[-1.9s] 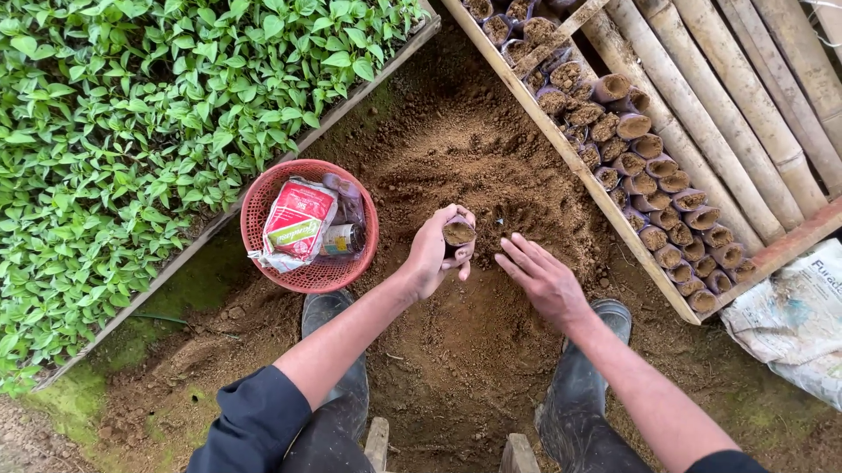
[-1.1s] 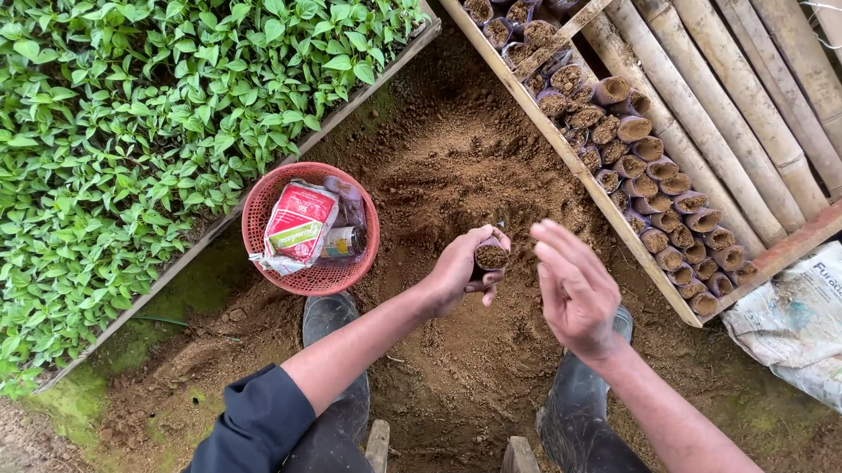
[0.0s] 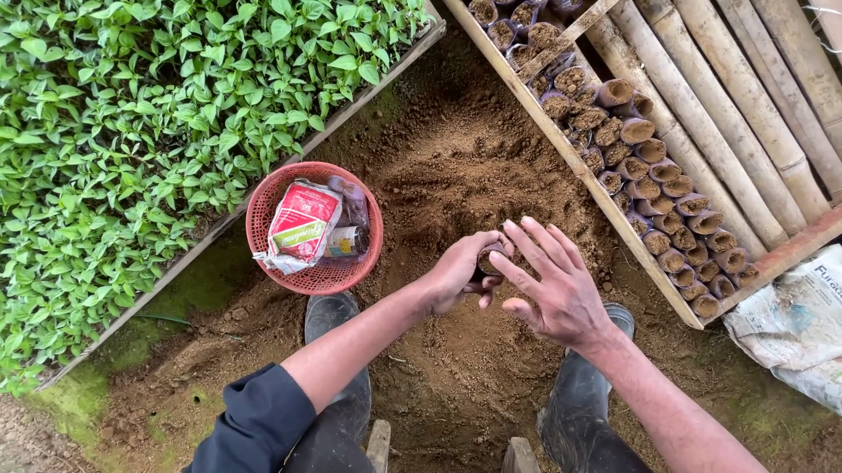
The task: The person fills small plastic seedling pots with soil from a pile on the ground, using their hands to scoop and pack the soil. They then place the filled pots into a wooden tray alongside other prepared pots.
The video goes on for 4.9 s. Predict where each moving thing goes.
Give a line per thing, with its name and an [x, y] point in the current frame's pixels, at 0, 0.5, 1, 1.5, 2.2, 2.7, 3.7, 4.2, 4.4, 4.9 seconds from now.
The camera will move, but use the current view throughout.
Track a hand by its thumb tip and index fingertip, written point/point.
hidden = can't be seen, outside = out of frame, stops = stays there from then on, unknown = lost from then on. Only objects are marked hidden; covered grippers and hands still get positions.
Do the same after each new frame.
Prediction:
small soil-filled plastic seedling pot: [487, 264] [483, 268] [484, 263] [486, 259] [489, 253] [487, 252] [614, 67] [603, 75] [603, 73] [605, 68]
left hand: [501, 234]/[509, 255] [501, 237]/[511, 257] [499, 231]/[510, 252] [494, 230]/[509, 246] [458, 211]/[515, 235] [456, 212]/[514, 223] [454, 233]/[478, 242] [449, 236]/[475, 245] [450, 236]/[476, 248] [447, 242]/[472, 252]
right hand: [504, 311]/[485, 255] [490, 309]/[475, 255] [492, 307]/[482, 250] [492, 309]/[480, 253] [478, 272]/[486, 228] [484, 260]/[487, 234] [595, 73]/[603, 55] [604, 74]/[597, 65] [603, 74]/[595, 69] [608, 57]/[606, 67]

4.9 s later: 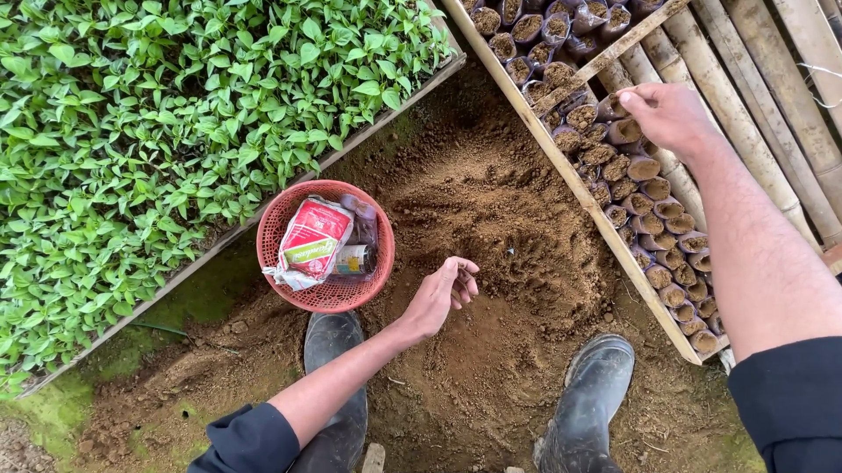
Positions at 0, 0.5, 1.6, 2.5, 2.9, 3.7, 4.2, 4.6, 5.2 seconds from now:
left hand: [455, 263]/[479, 274] [455, 264]/[478, 276] [450, 264]/[475, 277] [448, 264]/[473, 278] [448, 264]/[472, 277] [447, 265]/[470, 278] [446, 265]/[469, 278] [447, 265]/[470, 277] [462, 287]/[477, 298]
right hand: [618, 96]/[614, 105] [609, 117]/[610, 106] [616, 118]/[596, 104] [609, 112]/[603, 106] [619, 109]/[609, 103] [618, 106]/[618, 107] [623, 108]/[621, 101] [649, 86]/[642, 94] [493, 354]/[479, 337]

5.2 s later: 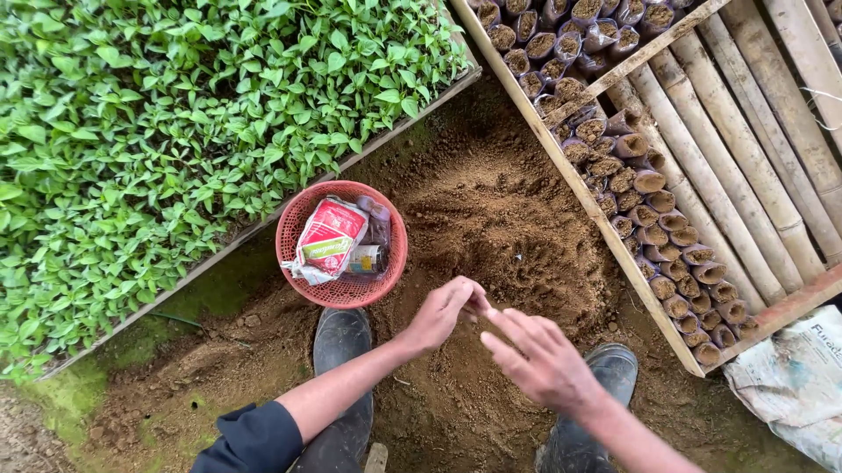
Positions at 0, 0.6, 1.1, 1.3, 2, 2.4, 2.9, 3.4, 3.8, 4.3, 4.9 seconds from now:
small translucent plastic seedling bag: hidden hidden hidden hidden hidden hidden [478, 283] [548, 306] [565, 309] [556, 300] [554, 306]
left hand: [472, 287]/[486, 300] [447, 283]/[454, 272] [378, 252]/[376, 260] [379, 243]/[381, 250] [381, 238]/[380, 246] [385, 234]/[389, 235] [477, 271]/[482, 260] [555, 327]/[554, 307] [560, 310]/[559, 327] [534, 286]/[534, 260] [523, 276]/[518, 248]
right hand: [500, 354]/[487, 336] [525, 324]/[512, 313] [531, 336]/[525, 323] [533, 333]/[528, 318] [535, 337]/[528, 321] [536, 328]/[529, 325] [484, 279]/[478, 262] [564, 303]/[567, 310] [567, 318]/[562, 314] [578, 309]/[569, 312] [578, 313]/[573, 323]

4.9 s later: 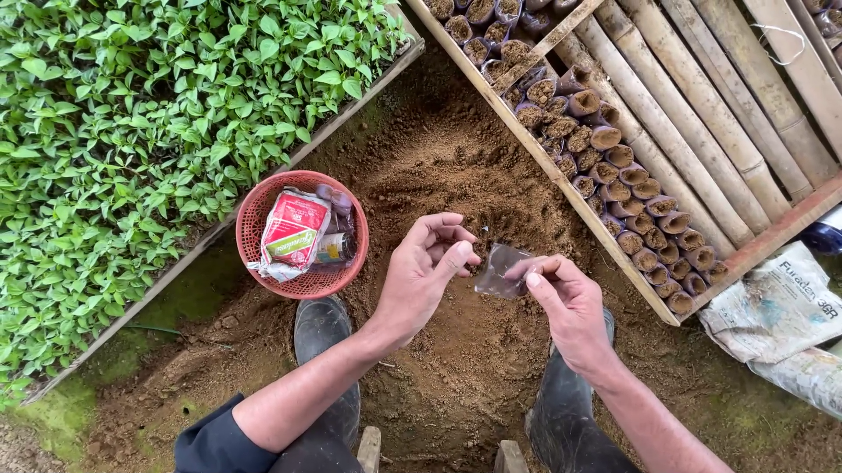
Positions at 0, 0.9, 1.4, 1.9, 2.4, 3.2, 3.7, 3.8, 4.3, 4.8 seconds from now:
small translucent plastic seedling bag: [505, 272] [500, 271] [503, 268] [511, 277] [510, 272] [506, 280] [504, 276] [503, 277] [491, 280] [483, 284]
left hand: [467, 246]/[462, 218] [481, 264]/[465, 221] [487, 268]/[474, 224] [457, 243]/[463, 216] [489, 272]/[473, 221] [487, 279]/[472, 223] [481, 278]/[457, 218] [481, 277]/[456, 218] [473, 266]/[463, 224] [478, 276]/[477, 224]
right hand: [528, 276]/[525, 286] [522, 276]/[517, 284] [507, 276]/[502, 271] [498, 279]/[503, 277] [497, 275]/[502, 269] [495, 283]/[492, 265] [493, 286]/[503, 256] [493, 286]/[503, 256] [486, 289]/[487, 262] [489, 273]/[480, 274]

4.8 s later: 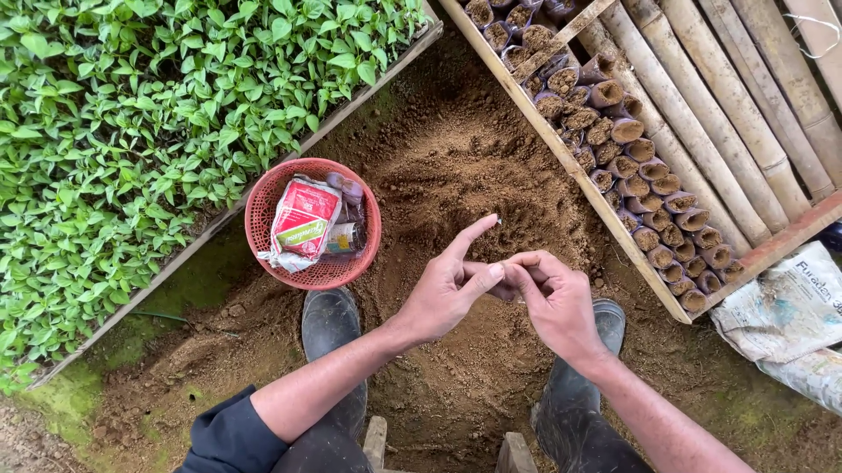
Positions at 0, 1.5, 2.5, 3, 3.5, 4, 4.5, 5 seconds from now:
small translucent plastic seedling bag: [501, 279] [428, 223] [467, 227] [474, 233] [480, 236] [466, 238] [457, 242] [470, 232]
left hand: [498, 271]/[497, 216] [485, 298]/[433, 270] [525, 270]/[492, 270] [535, 268]/[501, 261] [531, 278]/[509, 267] [515, 279]/[487, 267] [508, 277]/[477, 266] [508, 267]/[488, 262]
right hand: [507, 267]/[498, 268] [534, 260]/[530, 226] [517, 238]/[503, 218] [501, 214]/[494, 202] [518, 218]/[511, 196] [487, 209]/[480, 207] [484, 239]/[468, 223] [508, 229]/[499, 233]

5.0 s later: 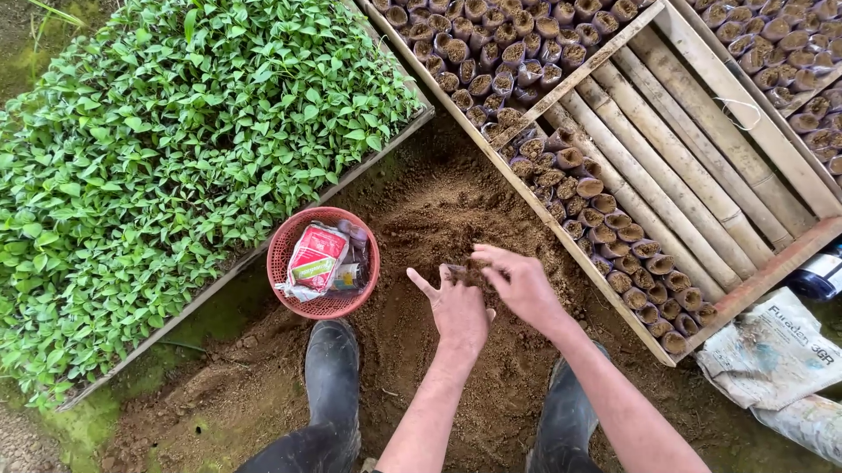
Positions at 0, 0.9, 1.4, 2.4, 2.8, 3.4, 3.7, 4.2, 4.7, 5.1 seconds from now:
left hand: [488, 304]/[471, 300] [481, 310]/[472, 303] [465, 310]/[463, 305] [471, 307]/[470, 296] [473, 312]/[474, 307] [472, 312]/[474, 308] [474, 313]/[474, 307] [471, 307]/[471, 303] [475, 312]/[473, 308] [479, 304]/[478, 302]
right hand: [484, 269]/[477, 272] [495, 268]/[483, 258] [480, 325]/[483, 296] [484, 268]/[472, 262] [489, 273]/[497, 287] [479, 275]/[472, 265] [488, 275]/[475, 255] [485, 288]/[475, 271] [504, 301]/[492, 294] [506, 283]/[500, 273]

